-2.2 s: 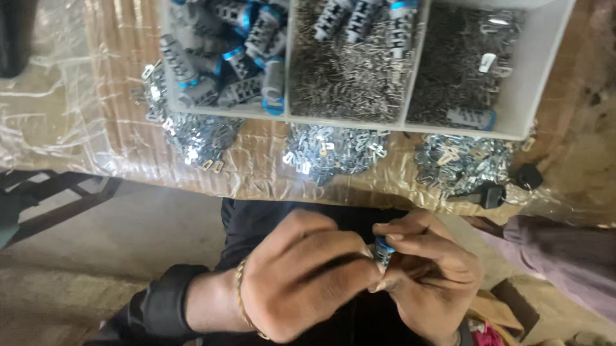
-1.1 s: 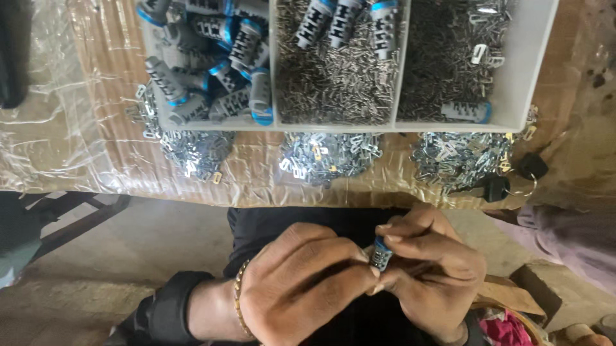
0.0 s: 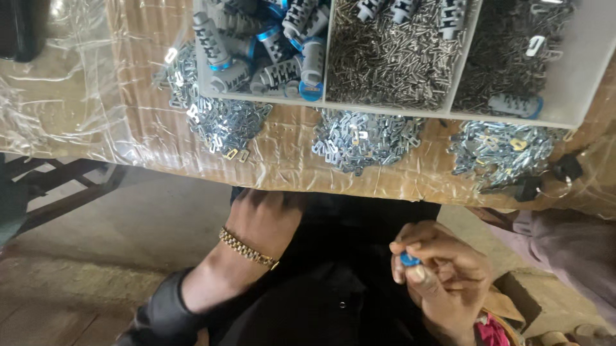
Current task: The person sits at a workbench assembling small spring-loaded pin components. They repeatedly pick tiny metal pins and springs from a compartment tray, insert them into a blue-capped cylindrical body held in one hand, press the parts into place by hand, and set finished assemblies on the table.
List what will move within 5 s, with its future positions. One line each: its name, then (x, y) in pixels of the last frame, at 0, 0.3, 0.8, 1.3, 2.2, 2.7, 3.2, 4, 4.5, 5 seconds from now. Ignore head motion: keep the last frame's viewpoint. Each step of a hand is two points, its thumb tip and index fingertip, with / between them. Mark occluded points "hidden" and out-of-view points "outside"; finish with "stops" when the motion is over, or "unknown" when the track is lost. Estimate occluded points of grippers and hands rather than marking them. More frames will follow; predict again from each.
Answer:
blue-capped grey lock cylinder: (410, 260) (426, 267) (546, 287) (335, 322) hidden hidden hidden hidden hidden hidden
blue-capped grey lock cylinder: (450, 16) (450, 16) (450, 16) (450, 16) hidden hidden (554, 285) (569, 199) (546, 253) (401, 260)
black-headed keys on a ring: (549, 180) (549, 180) (538, 217) (284, 322) hidden hidden hidden hidden hidden hidden
black-headed keys on a ring: hidden hidden hidden hidden hidden hidden hidden (546, 170) (523, 187) (523, 187)
left hand: (293, 213)/(295, 204) (325, 240)/(348, 235) (535, 246)/(565, 225) outside outside outside outside (459, 203)/(491, 178) (213, 193)/(204, 193) (323, 215)/(344, 195)
right hand: (415, 271)/(413, 252) (430, 278)/(439, 256) (540, 297)/(553, 285) (334, 316)/(340, 291) (512, 180)/(533, 160) (533, 230)/(542, 207) (548, 293)/(554, 278) (583, 218)/(593, 200) (555, 254)/(551, 224) (393, 283)/(414, 239)

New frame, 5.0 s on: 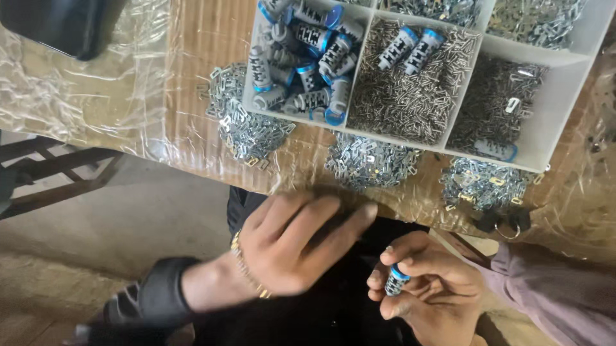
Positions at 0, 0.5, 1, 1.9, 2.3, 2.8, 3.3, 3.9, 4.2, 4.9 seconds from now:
blue-capped grey lock cylinder: (397, 280) (393, 270) (408, 268) (368, 261) (401, 267) (418, 270) (403, 261) (454, 289) (431, 276) (426, 275)
left hand: (328, 233)/(352, 215) (336, 221)/(341, 218) (393, 272)/(403, 265) (344, 272)/(356, 266) (347, 238)/(351, 225) (396, 278)/(408, 271) (401, 270)/(409, 259) (403, 222)/(426, 205) (373, 251)/(378, 250) (400, 259)/(413, 221)
right hand: (386, 304)/(408, 263) (380, 293)/(407, 257) (393, 287)/(409, 260) (360, 285)/(369, 252) (382, 286)/(400, 249) (397, 286)/(417, 258) (383, 284)/(397, 257) (429, 303)/(446, 273) (400, 288)/(427, 258) (407, 291)/(422, 262)

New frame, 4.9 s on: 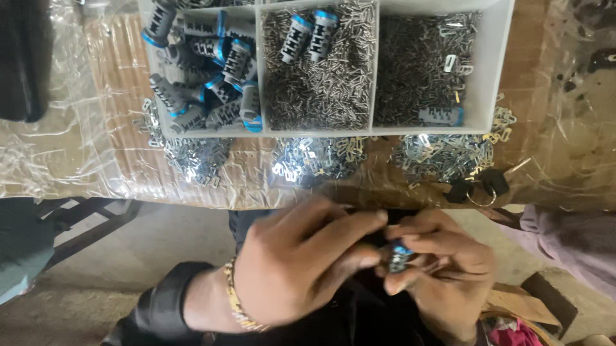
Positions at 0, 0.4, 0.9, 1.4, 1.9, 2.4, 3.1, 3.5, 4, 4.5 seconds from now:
blue-capped grey lock cylinder: (398, 257) (416, 264) (393, 264) (386, 252) (343, 245) (353, 256) (366, 261) (403, 257) (382, 248) (369, 252)
left hand: (368, 246)/(371, 205) (345, 208)/(349, 171) (286, 223)/(295, 214) (358, 269)/(356, 256) (245, 225)/(230, 208) (256, 219)/(249, 215) (350, 290)/(353, 271) (325, 221)/(340, 204) (357, 270)/(353, 261) (354, 272)/(349, 258)
right hand: (396, 274)/(407, 241) (401, 279)/(424, 247) (379, 279)/(403, 241) (383, 274)/(393, 237) (338, 263)/(343, 224) (349, 273)/(363, 228) (366, 281)/(372, 255) (390, 270)/(409, 238) (384, 272)/(395, 233) (363, 271)/(375, 243)

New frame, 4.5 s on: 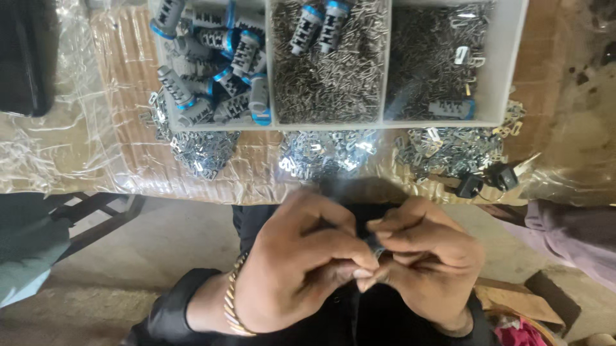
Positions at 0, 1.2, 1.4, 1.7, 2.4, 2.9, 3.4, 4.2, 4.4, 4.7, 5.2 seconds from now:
blue-capped grey lock cylinder: (375, 248) (301, 320) hidden hidden hidden hidden hidden hidden hidden hidden hidden
blue-capped grey lock cylinder: (305, 30) (305, 30) (305, 30) (333, 73) (406, 189) (540, 308) (476, 274) (569, 201) (528, 235) (419, 247) (398, 263)
black-headed keys on a ring: (487, 183) (223, 336) hidden hidden hidden hidden hidden hidden hidden hidden hidden
black-headed keys on a ring: hidden hidden hidden hidden hidden hidden (423, 200) (503, 172) stops
left hand: (361, 268)/(357, 253) outside (127, 7)/outside (265, 60)/(301, 10) (378, 229)/(406, 163) outside (327, 233)/(407, 210) (343, 253)/(361, 248) (241, 221)/(241, 216) (246, 241)/(246, 228) (332, 206)/(336, 194)
right hand: (369, 267)/(381, 239) (336, 289)/(347, 290) (425, 270)/(497, 182) (420, 230)/(458, 182) (411, 194)/(402, 140) (531, 308)/(548, 293) (484, 277)/(484, 256) (572, 218)/(576, 199) (554, 244)/(551, 215) (430, 272)/(435, 237) (395, 277)/(410, 238)

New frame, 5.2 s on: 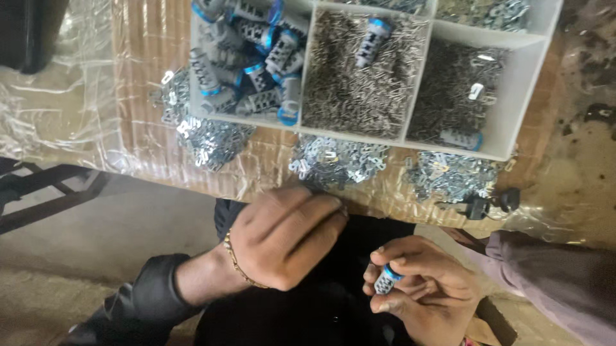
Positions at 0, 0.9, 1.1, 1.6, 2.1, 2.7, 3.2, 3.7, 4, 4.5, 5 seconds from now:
blue-capped grey lock cylinder: (387, 280) (392, 262) (391, 263) (390, 263) (383, 293) (407, 265) (395, 262) (327, 252) (332, 259) (337, 243) (379, 273)
left hand: (332, 217)/(339, 206) (376, 263)/(382, 255) (348, 283)/(357, 269) (335, 226)/(341, 224) (377, 293)/(393, 271) (339, 223)/(348, 209) (368, 279)/(379, 272) (263, 203)/(253, 168) (260, 205)/(257, 177) (270, 225)/(266, 221) (362, 274)/(376, 243)
right hand: (377, 292)/(397, 256) (378, 276)/(398, 248) (357, 287)/(369, 266) (374, 281)/(401, 247) (377, 293)/(386, 272) (389, 284)/(415, 248) (380, 284)/(398, 253) (335, 271)/(347, 237) (339, 280)/(355, 244) (343, 266)/(361, 229) (370, 291)/(383, 263)

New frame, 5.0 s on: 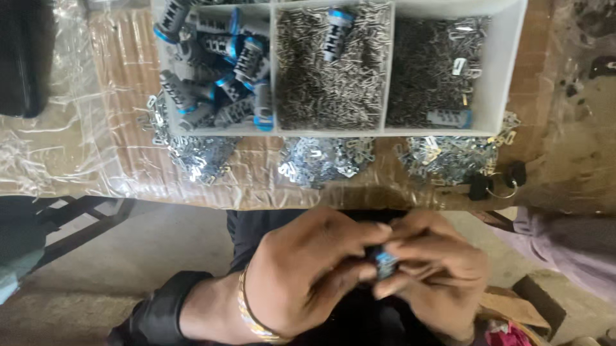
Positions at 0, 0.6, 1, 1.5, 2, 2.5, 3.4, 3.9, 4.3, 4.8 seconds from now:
blue-capped grey lock cylinder: (384, 263) (409, 256) (358, 253) (394, 256) (399, 256) (380, 249) (414, 297) (522, 231) (321, 250) (338, 271)
black-headed keys on a ring: (498, 183) (498, 183) (498, 183) (498, 183) (498, 183) (498, 183) (498, 183) (473, 213) (227, 262) (265, 278)
left hand: (366, 266)/(375, 233) (346, 225)/(351, 220) (339, 273)/(334, 261) (320, 228)/(323, 214) (306, 209)/(317, 191) (292, 228)/(294, 216) (409, 312)/(419, 284) (463, 212)/(469, 196) (273, 274)/(254, 246) (289, 296)/(271, 277)
right hand: (383, 282)/(391, 252) (404, 277)/(425, 237) (361, 276)/(367, 240) (386, 277)/(401, 241) (397, 279)/(411, 246) (375, 271)/(392, 227) (420, 325)/(415, 281) (519, 243)/(524, 221) (336, 243)/(331, 225) (356, 269)/(359, 254)

